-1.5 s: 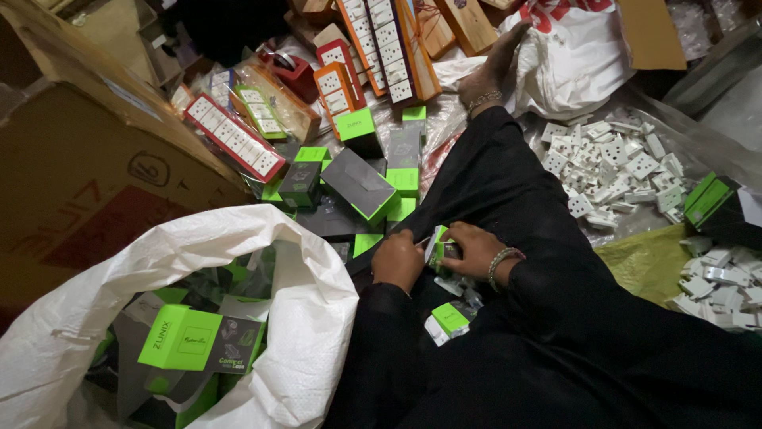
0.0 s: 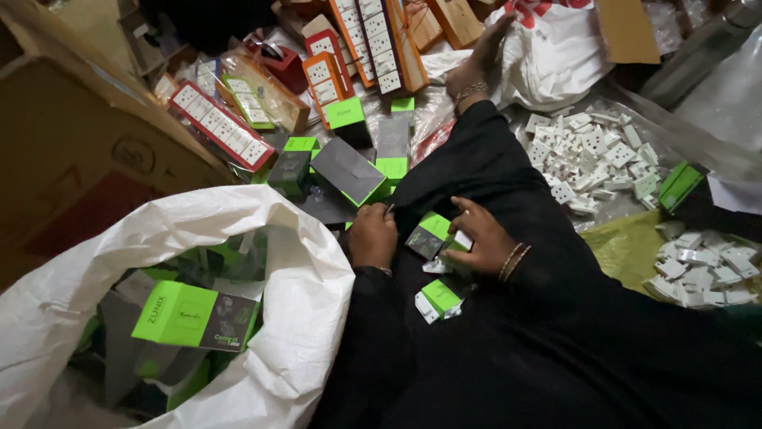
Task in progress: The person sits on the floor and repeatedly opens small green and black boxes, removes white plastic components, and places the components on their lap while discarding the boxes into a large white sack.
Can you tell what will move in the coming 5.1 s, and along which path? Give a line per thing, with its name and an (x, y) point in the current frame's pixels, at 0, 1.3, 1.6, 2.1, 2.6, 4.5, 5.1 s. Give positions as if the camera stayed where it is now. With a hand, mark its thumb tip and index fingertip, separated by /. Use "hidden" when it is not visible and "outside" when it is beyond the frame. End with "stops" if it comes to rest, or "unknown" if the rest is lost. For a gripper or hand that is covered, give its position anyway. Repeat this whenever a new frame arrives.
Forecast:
small green and black box: (441, 298) (469, 284) (475, 287) (466, 286) (464, 291) (436, 284) (453, 294)
left hand: (389, 212)/(384, 212) (470, 287)/(458, 259) (465, 296)/(460, 271) (480, 305)/(447, 279) (483, 310)/(446, 282) (431, 295)/(424, 268) (444, 304)/(443, 272)
right hand: (448, 256)/(453, 232) (475, 299)/(469, 249) (483, 301)/(468, 253) (476, 300)/(460, 262) (482, 296)/(463, 272) (632, 7)/(630, 15) (574, 163)/(593, 126)

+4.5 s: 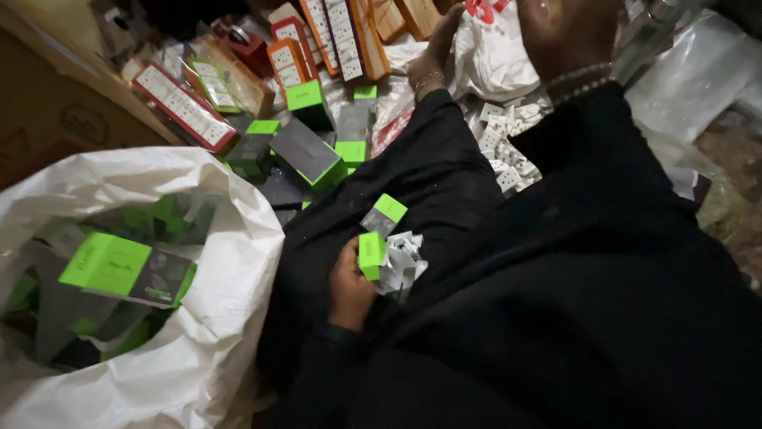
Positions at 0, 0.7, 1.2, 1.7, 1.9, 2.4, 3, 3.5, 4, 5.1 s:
small green and black box: (374, 255) (387, 262) (386, 264) (387, 264) (388, 260) (386, 262) (378, 269) (368, 304) (341, 286) (96, 291)
left hand: (368, 265)/(362, 239) (379, 271)/(378, 242) (382, 270)/(380, 245) (379, 271)/(380, 244) (381, 270)/(380, 242) (377, 269)/(376, 245) (364, 267)/(362, 253) (360, 288)/(360, 259) (338, 274)/(326, 253) (138, 289)/(131, 294)
right hand: outside/(518, 5) (488, 139)/(499, 104) (508, 123)/(508, 77) unknown

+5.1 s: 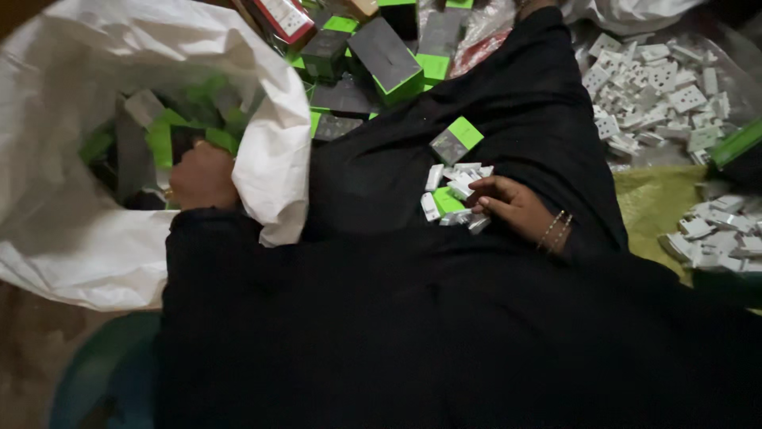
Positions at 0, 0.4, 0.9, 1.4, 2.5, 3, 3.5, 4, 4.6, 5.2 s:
small green and black box: (457, 139) (457, 139) (460, 156) (505, 104) (481, 197) stops
small green and black box: (190, 141) (227, 142) stops
left hand: (219, 158)/(213, 161) (215, 163)/(211, 166) (495, 261)/(496, 235) (577, 298)/(585, 291) (470, 221)/(465, 182) (470, 227)/(463, 190) (471, 227)/(457, 198) (466, 227)/(451, 188) (465, 215)/(456, 203) (402, 205)/(403, 202)
right hand: (481, 201)/(470, 188) (483, 184)/(475, 163) (473, 167)/(455, 135) (497, 136)/(514, 90) (483, 224)/(477, 187) (480, 219)/(490, 180) (474, 221)/(492, 183) (470, 223)/(497, 178) (474, 220)/(497, 169) (506, 215)/(497, 167)

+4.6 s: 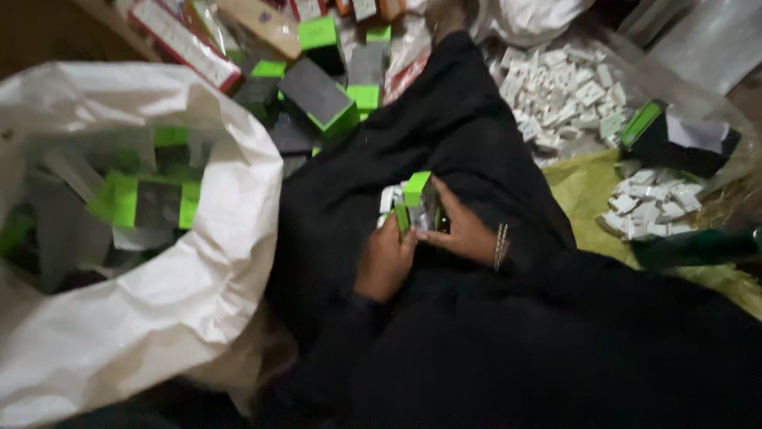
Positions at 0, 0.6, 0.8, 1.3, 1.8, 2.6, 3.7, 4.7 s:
small green and black box: (419, 203) (417, 207) (414, 199) (414, 200) (399, 221) (156, 188) stops
small green and black box: (406, 228) (406, 228) (406, 228) (406, 228) (406, 228) (406, 228) (419, 212) (425, 231)
left hand: (413, 230)/(404, 220) (354, 232)/(354, 229) (360, 235)/(358, 226) (379, 226)/(377, 212) (386, 233)/(377, 212) (330, 227)/(321, 221) (408, 238)/(407, 229) (420, 236)/(414, 226)
right hand: (425, 232)/(436, 182) (451, 222)/(434, 180) (459, 214)/(441, 178) (452, 197)/(443, 187) (444, 213)/(427, 202) (459, 196)/(454, 187) (440, 213)/(435, 206) (442, 236)/(428, 204)

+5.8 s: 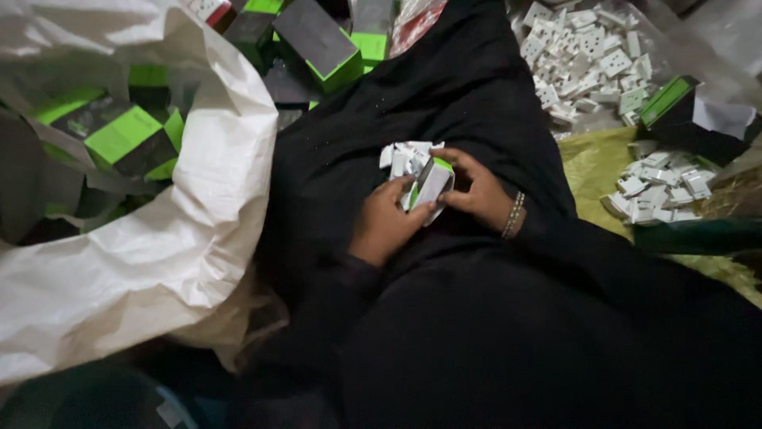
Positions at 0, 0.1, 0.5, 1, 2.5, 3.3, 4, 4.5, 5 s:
small green and black box: (430, 187) (428, 189) (430, 186) (433, 190) (427, 184) (183, 137) (46, 148) (102, 173) (102, 173)
bunch of white plastic components: (407, 160) (407, 160) (407, 160) (407, 160) (407, 160) (407, 160) (407, 160) (424, 173) (413, 166)
left hand: (430, 206)/(413, 180) (429, 208)/(412, 184) (415, 205)/(410, 195) (418, 198)/(416, 186) (405, 190)/(390, 156) (204, 183)/(152, 185) (118, 191)/(92, 173) (403, 174)/(395, 163) (401, 172)/(400, 157)
right hand: (440, 202)/(432, 154) (436, 201)/(432, 155) (436, 201)/(432, 154) (430, 212)/(438, 141) (460, 190)/(434, 163) (492, 153)/(471, 132) (575, 91)/(573, 70) (439, 174)/(430, 158) (424, 175)/(424, 166)

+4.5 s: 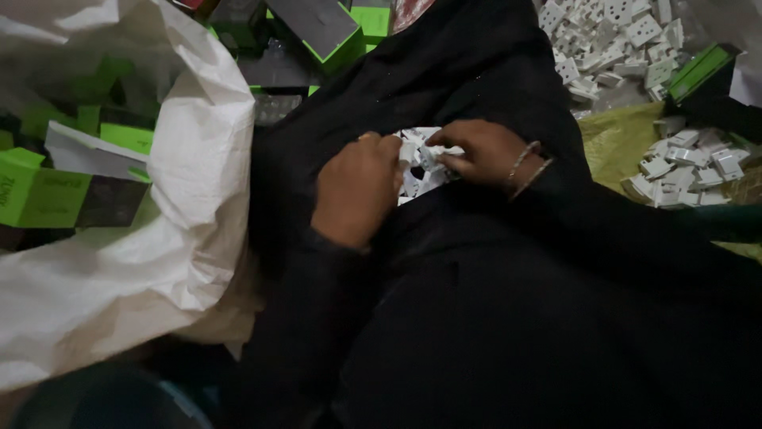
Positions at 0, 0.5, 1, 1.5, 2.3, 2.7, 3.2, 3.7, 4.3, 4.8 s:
bunch of white plastic components: (423, 163) (413, 150) (416, 144) (431, 138) (438, 134) (438, 134) (437, 137) (434, 135) (433, 129) (426, 134)
left hand: (403, 164)/(394, 153) (404, 157)/(402, 141) (422, 141)/(412, 141) (424, 126)/(429, 140) (442, 140)/(434, 140) (462, 160)/(426, 141) (462, 162)/(425, 149) (461, 159)/(439, 161) (450, 151)/(429, 159) (439, 146)/(429, 104)
right hand: (442, 160)/(433, 142) (427, 161)/(427, 151) (434, 166)/(424, 133) (457, 126)/(447, 113) (458, 113)/(445, 113) (457, 115)/(447, 122) (451, 121)/(446, 129) (454, 113)/(443, 130) (445, 119)/(445, 131) (440, 123)/(426, 135)

